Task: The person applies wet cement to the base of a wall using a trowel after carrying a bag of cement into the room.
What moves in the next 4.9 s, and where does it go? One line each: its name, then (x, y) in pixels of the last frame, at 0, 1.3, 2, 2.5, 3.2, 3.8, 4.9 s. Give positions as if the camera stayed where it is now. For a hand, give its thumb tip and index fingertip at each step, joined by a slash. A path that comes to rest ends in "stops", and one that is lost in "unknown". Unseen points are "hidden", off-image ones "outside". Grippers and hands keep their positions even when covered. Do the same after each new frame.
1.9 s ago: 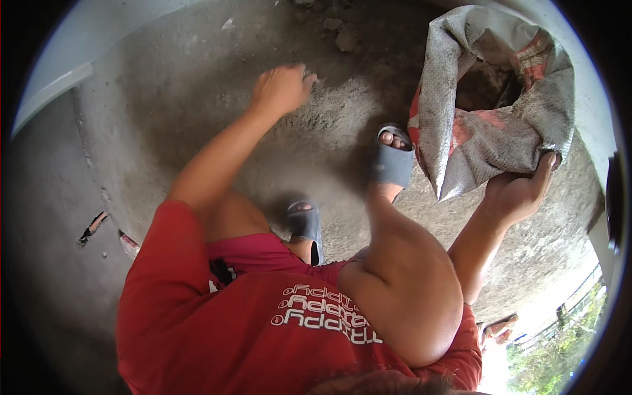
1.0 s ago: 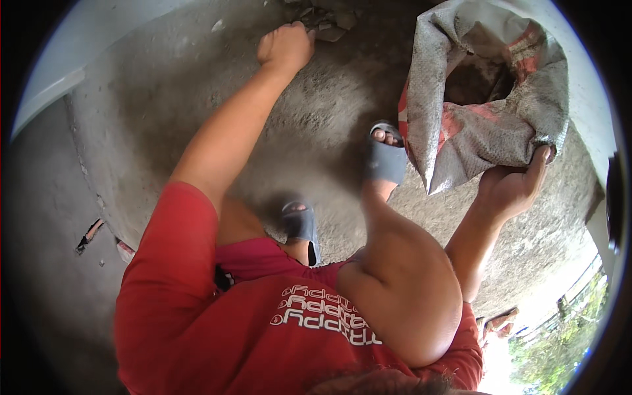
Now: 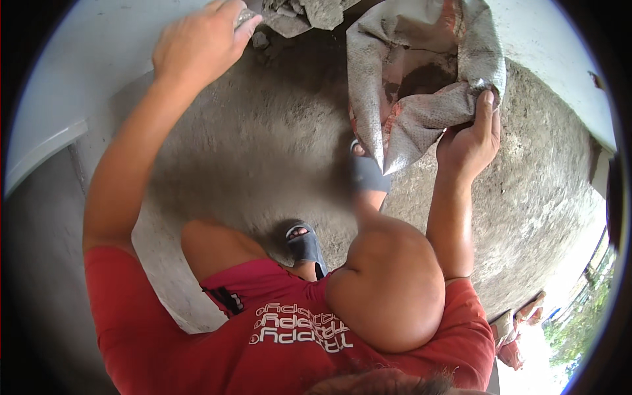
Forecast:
metal pointed trowel: (288, 18) (283, 62) (322, 63) (301, 112) (288, 45) (359, 17) (312, 64)
left hand: (263, 18)/(241, 16) (301, 92)/(287, 80) (311, 68)/(317, 78) (283, 121)/(277, 118) (268, 49)/(260, 50) (317, 52)/(320, 42) (296, 65)/(304, 76)
right hand: (493, 97)/(483, 83) (512, 105)/(501, 94) (517, 116)/(510, 102) (517, 113)/(510, 100) (513, 114)/(505, 103) (509, 107)/(502, 94) (524, 113)/(522, 104)

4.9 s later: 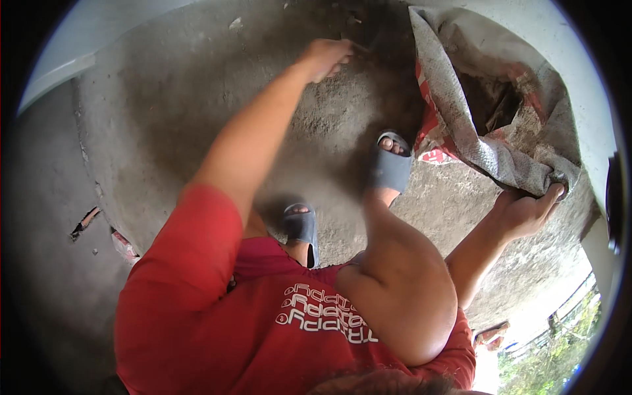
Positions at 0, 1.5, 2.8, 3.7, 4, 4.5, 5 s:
metal pointed trowel: (365, 47) (390, 16) (336, 59) (251, 10) (301, 15) (302, 45) (307, 2)
red and white woven sack: (491, 107) (490, 108) (481, 96) (482, 89) (488, 99) (484, 101) (482, 104)
left hand: (349, 43)/(353, 56) outside (324, 46)/(315, 54) (292, 42)/(286, 40) (324, 53)/(309, 45) (275, 50)/(262, 50) outside
right hand: (560, 185)/(559, 172) (555, 177)/(554, 159) (560, 191)/(563, 176) (560, 176)/(558, 156) (562, 179)/(560, 160) (561, 179)/(557, 162) (557, 183)/(554, 166)

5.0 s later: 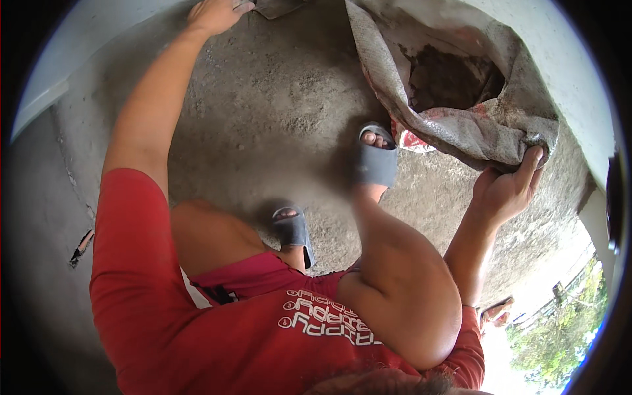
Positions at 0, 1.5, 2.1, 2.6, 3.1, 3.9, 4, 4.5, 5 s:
metal pointed trowel: (276, 7) (226, 347) (252, 343) (319, 376) (275, 380) outside outside outside outside
red and white woven sack: (456, 84) (518, 105) outside outside hidden hidden hidden hidden hidden
left hand: (254, 2)/(243, 4) (244, 362)/(247, 359) (277, 353)/(281, 349) (342, 378)/(348, 375) (292, 382)/(301, 378) outside outside outside outside
right hand: (542, 151)/(537, 135) (598, 165)/(601, 165) unknown

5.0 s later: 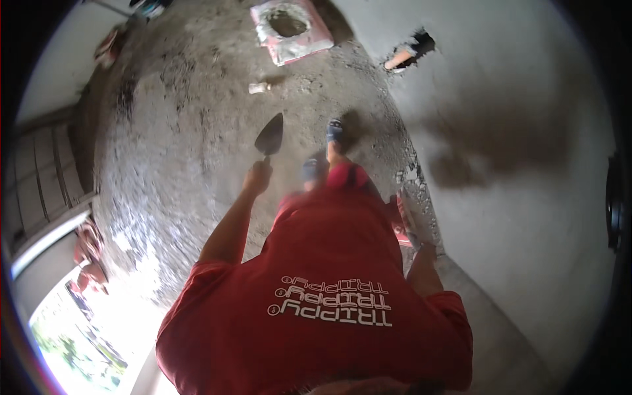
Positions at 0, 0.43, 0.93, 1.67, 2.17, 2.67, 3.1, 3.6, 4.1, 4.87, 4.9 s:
metal pointed trowel: (270, 136) (306, 88) (306, 63) (357, 94) (335, 93) (333, 113) (336, 78) (357, 111) (347, 116) (284, 139) (275, 133)
red and white woven sack: (405, 217) (385, 210) (375, 174) (385, 164) (378, 155) (382, 160) (384, 165) (388, 159) (384, 174) (388, 256) (382, 249)
left hand: (270, 166)/(266, 168) (298, 103)/(293, 108) (299, 75)/(296, 75) (350, 104)/(348, 103) (332, 105)/(330, 100) (330, 124)/(328, 123) (340, 102)/(336, 101) (351, 120)/(351, 116) (344, 123)/(345, 121) (265, 153)/(264, 153) (263, 152)/(262, 151)
right hand: (418, 241)/(423, 245) (405, 233)/(405, 240) (383, 204)/(390, 207) (407, 184)/(409, 183) (404, 172)/(406, 173) (410, 178)/(410, 176) (404, 191)/(406, 191) (409, 177)/(409, 180) (407, 205)/(405, 207) (393, 287)/(395, 289) (391, 289)/(394, 291)

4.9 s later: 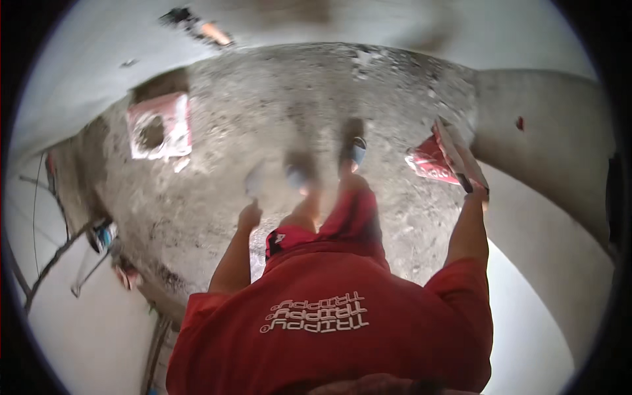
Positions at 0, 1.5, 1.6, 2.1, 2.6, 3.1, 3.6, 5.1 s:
metal pointed trowel: (255, 184) (237, 147) (247, 134) (243, 91) (313, 66) (346, 67) stops
red and white woven sack: (444, 158) (444, 185) stops
left hand: (268, 207)/(266, 206) (257, 160)/(257, 162) (267, 141)/(266, 143) (275, 103)/(272, 104) (322, 86)/(318, 86) (341, 96)/(338, 92) (345, 89)/(342, 86) (350, 88)/(347, 85)
right hand: (483, 195)/(487, 191) (336, 142)/(336, 132) (326, 153)/(326, 147) (339, 133)/(338, 129) (345, 130)/(345, 124) (346, 125)/(345, 119) (349, 126)/(349, 122) (350, 128)/(350, 123)

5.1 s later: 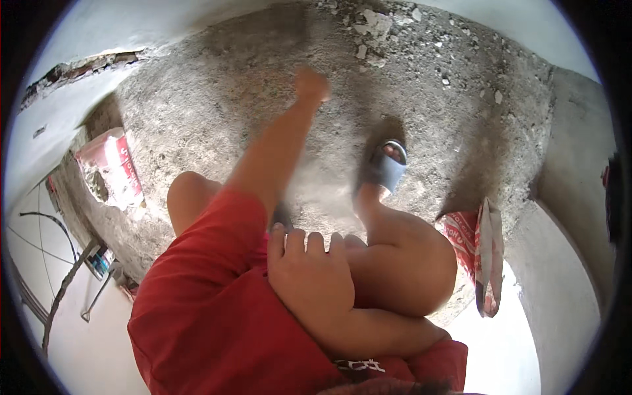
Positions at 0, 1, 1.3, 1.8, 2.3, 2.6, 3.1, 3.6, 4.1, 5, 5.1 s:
metal pointed trowel: (304, 44) (323, 63) (324, 167) (390, 155) (437, 156) (443, 182) (435, 179) (425, 190) (421, 170) (425, 90) (405, 49)
left hand: (318, 87)/(311, 81) (297, 69)/(287, 54) (313, 157)/(299, 141) (370, 148)/(354, 139) (420, 156)/(412, 151) (437, 174)/(420, 162) (427, 174)/(418, 160) (415, 179)/(406, 166) (408, 168)/(402, 157) (395, 94)/(385, 86) (379, 74)/(371, 68)
right hand: (287, 251)/(288, 230) (272, 285)/(276, 262) (283, 282)/(284, 257) (311, 271)/(319, 252) (333, 273)/(340, 263) (352, 276)/(356, 273) (342, 275)/(349, 270) (326, 278)/(333, 272) (329, 283)/(335, 281) (346, 284)/(350, 278) (353, 287)/(357, 278)

